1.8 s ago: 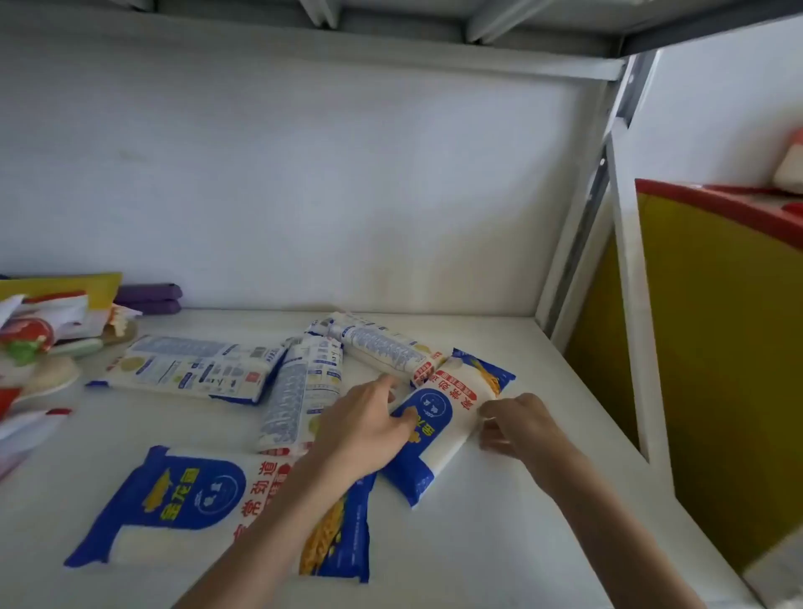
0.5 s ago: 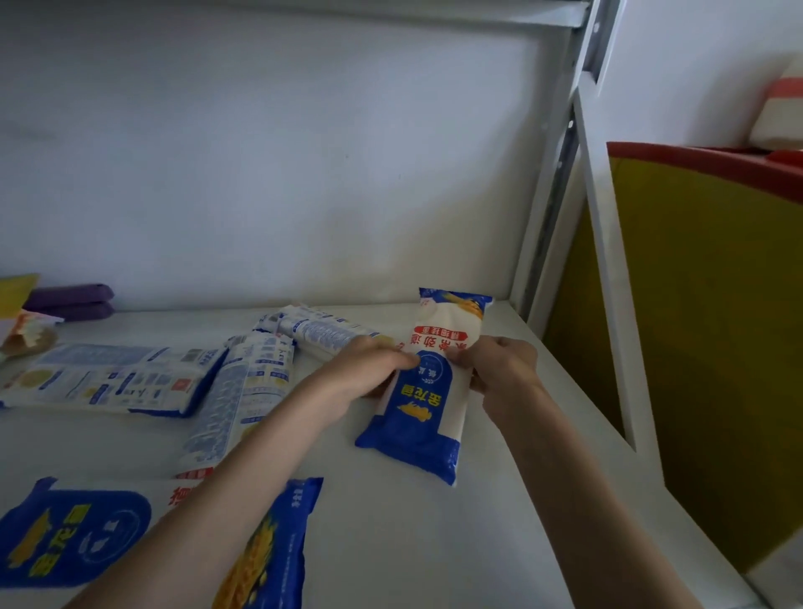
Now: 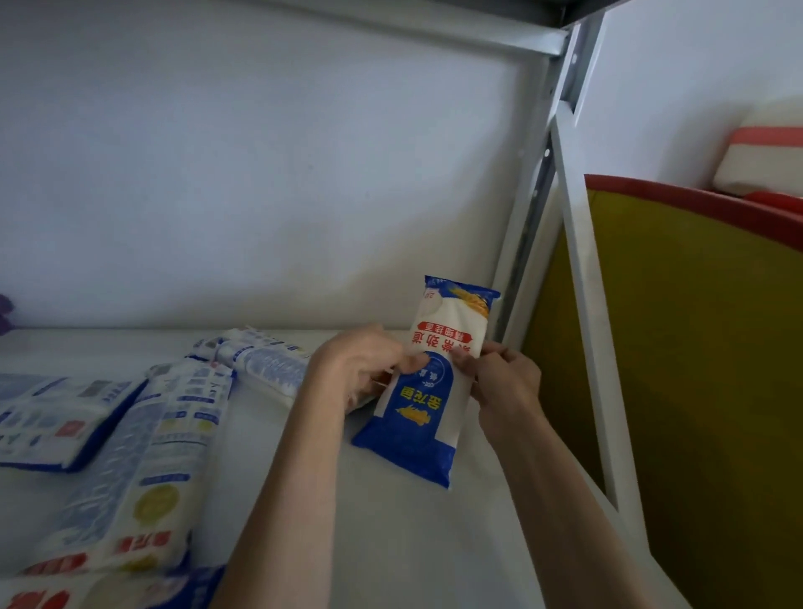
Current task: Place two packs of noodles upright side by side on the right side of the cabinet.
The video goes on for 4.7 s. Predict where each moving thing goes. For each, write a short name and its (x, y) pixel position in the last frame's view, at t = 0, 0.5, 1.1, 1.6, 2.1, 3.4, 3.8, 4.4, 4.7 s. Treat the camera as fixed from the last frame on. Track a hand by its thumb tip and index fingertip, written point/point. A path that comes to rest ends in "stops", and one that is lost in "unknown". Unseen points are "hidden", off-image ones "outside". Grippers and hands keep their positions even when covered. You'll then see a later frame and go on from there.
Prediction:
blue and white noodle pack: (433, 370) (425, 317) (428, 283) (417, 275) stops
blue and white noodle pack: (279, 369) (279, 369) (279, 369) (279, 369) (279, 369) (298, 382) (309, 374) (325, 354) (322, 338)
left hand: (428, 367)/(415, 360) (418, 325)/(411, 309) (417, 300)/(409, 277) (398, 317)/(391, 301) (395, 319)/(381, 325) (288, 355)/(269, 363) (302, 353)/(287, 349) (322, 355)/(307, 344) (320, 342)/(313, 325)
right hand: (451, 345)/(470, 340) (438, 308)/(455, 295) (429, 322)/(438, 300) (418, 323)/(431, 304) (421, 320)/(431, 308) (317, 359)/(342, 368) (320, 359)/(347, 366) (339, 349)/(364, 348) (342, 341)/(357, 340)

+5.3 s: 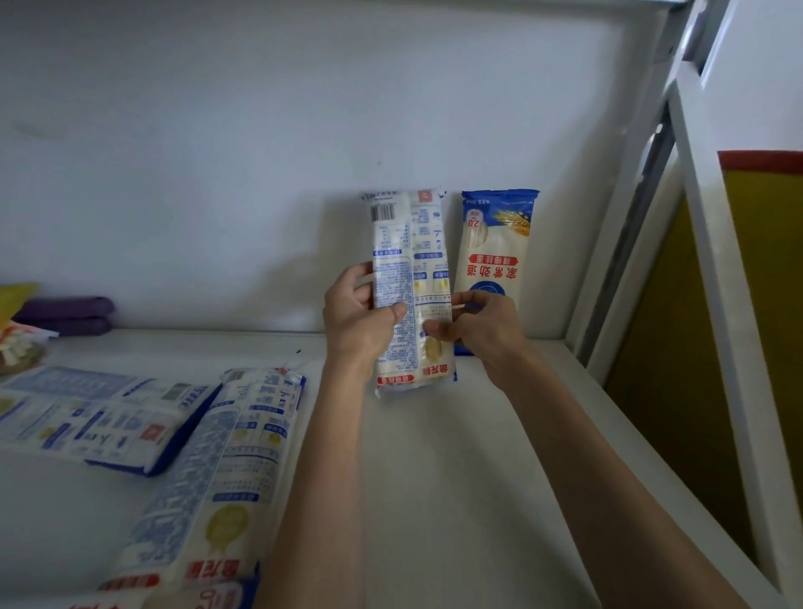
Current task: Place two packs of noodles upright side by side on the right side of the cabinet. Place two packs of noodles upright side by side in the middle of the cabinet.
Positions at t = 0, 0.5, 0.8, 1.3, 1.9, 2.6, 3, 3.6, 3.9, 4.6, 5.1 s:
blue and white noodle pack: (410, 291) (421, 294) (420, 288) (422, 273) stops
blue and white noodle pack: (144, 600) (144, 600) (144, 600) (144, 600) (144, 600) outside outside outside (185, 500) (332, 248) (336, 255)
left hand: (402, 307)/(381, 269) (408, 366)/(400, 334) (406, 355)/(400, 329) (405, 338)/(394, 323) (287, 372)/(256, 376) outside outside (34, 471)/(69, 471) (188, 385)/(188, 379) (324, 213)/(308, 208) (332, 221)/(326, 232)
right hand: (427, 325)/(444, 306) (429, 330)/(443, 310) (427, 343)/(442, 337) (432, 350)/(434, 337) (369, 449)/(378, 450) outside outside (169, 533)/(213, 524) (259, 453)/(299, 440) (357, 267)/(362, 260) (367, 252)/(388, 263)

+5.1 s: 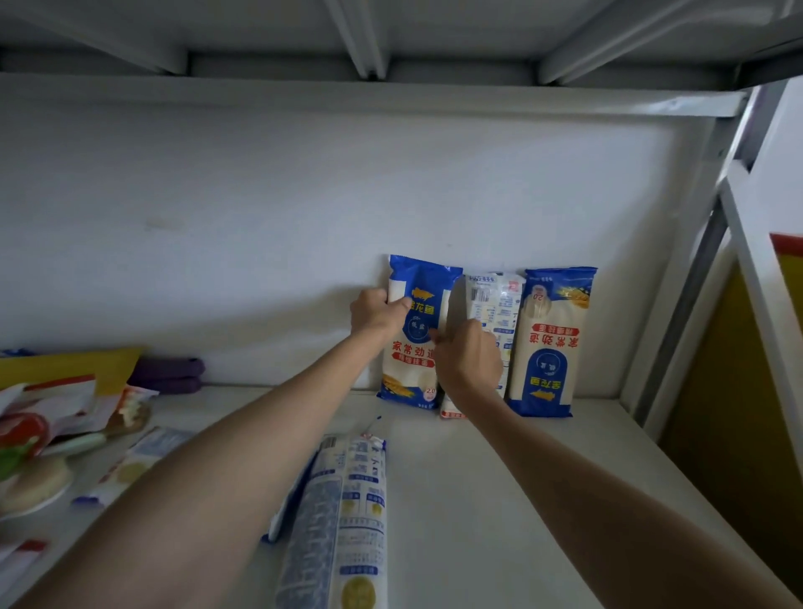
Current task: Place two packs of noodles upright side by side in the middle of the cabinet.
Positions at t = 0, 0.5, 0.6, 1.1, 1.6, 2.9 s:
blue and white noodle pack: (339, 527) (339, 527) (339, 527) (339, 527) (362, 497) (364, 401)
left hand: (409, 299)/(403, 308) (415, 327)/(402, 319) (415, 344)/(401, 328) (376, 382)/(355, 373) (307, 541)/(286, 544) (328, 410)/(315, 410)
right hand: (441, 327)/(458, 335) (469, 352)/(468, 327) (472, 360)/(474, 328) (460, 405)/(452, 405) (369, 536)/(392, 533) (367, 416)/(380, 407)

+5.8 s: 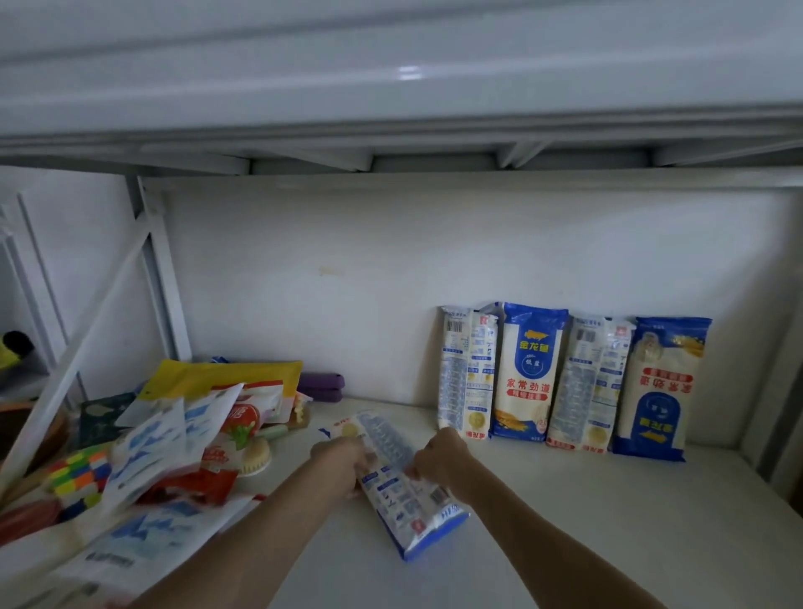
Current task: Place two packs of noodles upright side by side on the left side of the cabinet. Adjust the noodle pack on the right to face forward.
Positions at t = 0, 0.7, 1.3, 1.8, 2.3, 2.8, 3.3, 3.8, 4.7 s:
blue and white noodle pack: (662, 388) (662, 388) (662, 388) (662, 388) (662, 388) (662, 388) (673, 398) (697, 387) (631, 440)
blue and white noodle pack: (395, 481) (396, 381) (409, 370) stops
left hand: (367, 471)/(366, 462) (390, 370)/(378, 360) (399, 362)/(396, 349) (412, 369)/(395, 346) (573, 393)/(552, 374) (584, 405)/(567, 385) (608, 421)/(597, 398) (626, 410)/(595, 383) (632, 459)/(612, 436)
right hand: (404, 469)/(425, 451) (417, 393)/(424, 396) (429, 385)/(432, 381) (546, 381)/(544, 390) (613, 408)/(623, 407) (669, 419)/(698, 416) (663, 432)/(678, 423) (702, 429)/(710, 404) (668, 428)/(653, 403)

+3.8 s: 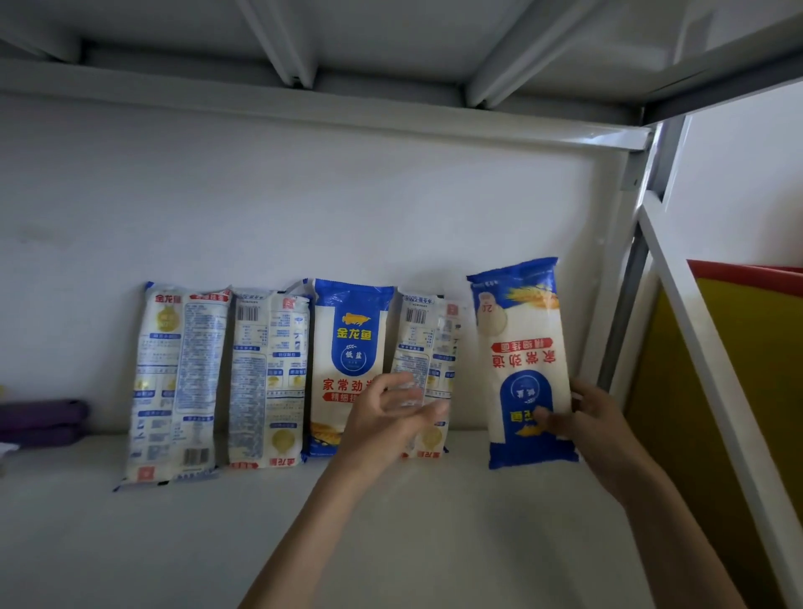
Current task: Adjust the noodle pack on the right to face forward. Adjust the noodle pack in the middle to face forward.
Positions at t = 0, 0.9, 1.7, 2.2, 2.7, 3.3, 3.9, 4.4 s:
blue and white noodle pack: (523, 365) (453, 447) (517, 422) (531, 383) (515, 373) (518, 383) stops
left hand: (448, 402)/(419, 372) (453, 466)/(433, 439) (513, 484)/(496, 446) (502, 450)/(486, 431) (499, 436)/(484, 420) (418, 376)/(399, 366) (433, 378)/(419, 376) (435, 403)/(418, 368)
right hand: (530, 414)/(537, 383) (492, 418)/(476, 389) (512, 369)/(524, 369) (526, 416)/(536, 395) (523, 414)/(523, 413) (464, 419)/(460, 413) (448, 430)/(449, 414) (436, 439)/(440, 394)

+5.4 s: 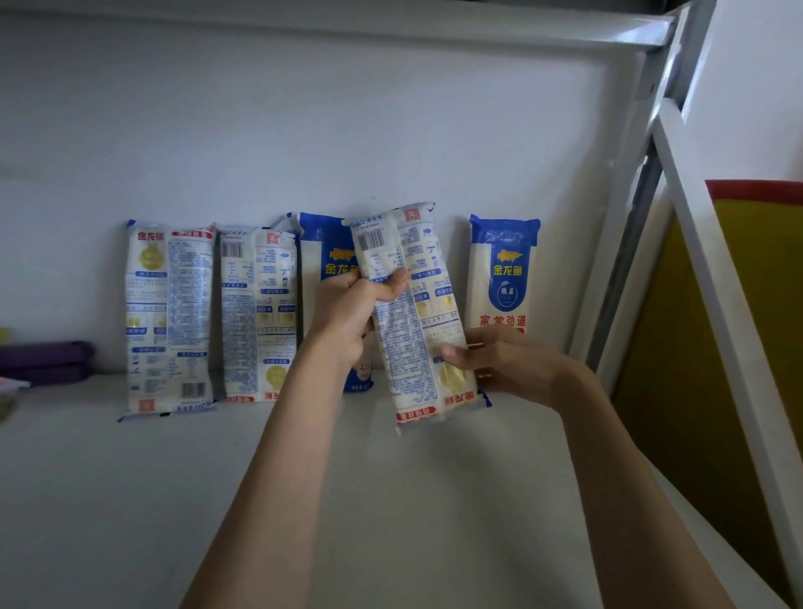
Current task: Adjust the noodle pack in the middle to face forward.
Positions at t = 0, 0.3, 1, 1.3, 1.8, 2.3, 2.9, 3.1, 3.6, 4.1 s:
blue and white noodle pack: (415, 316) (418, 304) (408, 286) (394, 292) (404, 279) (434, 256) (473, 324) (463, 322) (425, 306) (415, 306)
left hand: (413, 282)/(405, 273) (409, 253)/(407, 261) (402, 257)/(394, 245) (402, 256)/(384, 246) (379, 246)/(361, 243) (346, 254)/(366, 262) (462, 344)/(459, 311) (452, 337)/(447, 305) (427, 313)/(409, 297) (413, 358)/(399, 316)
right hand: (440, 351)/(430, 347) (445, 330)/(433, 334) (442, 344)/(417, 352) (418, 358)/(409, 348) (471, 303)/(464, 301) (503, 253)/(503, 254) (505, 257)/(522, 248) (483, 253)/(497, 245) (446, 359)/(453, 349) (457, 358)/(475, 354)

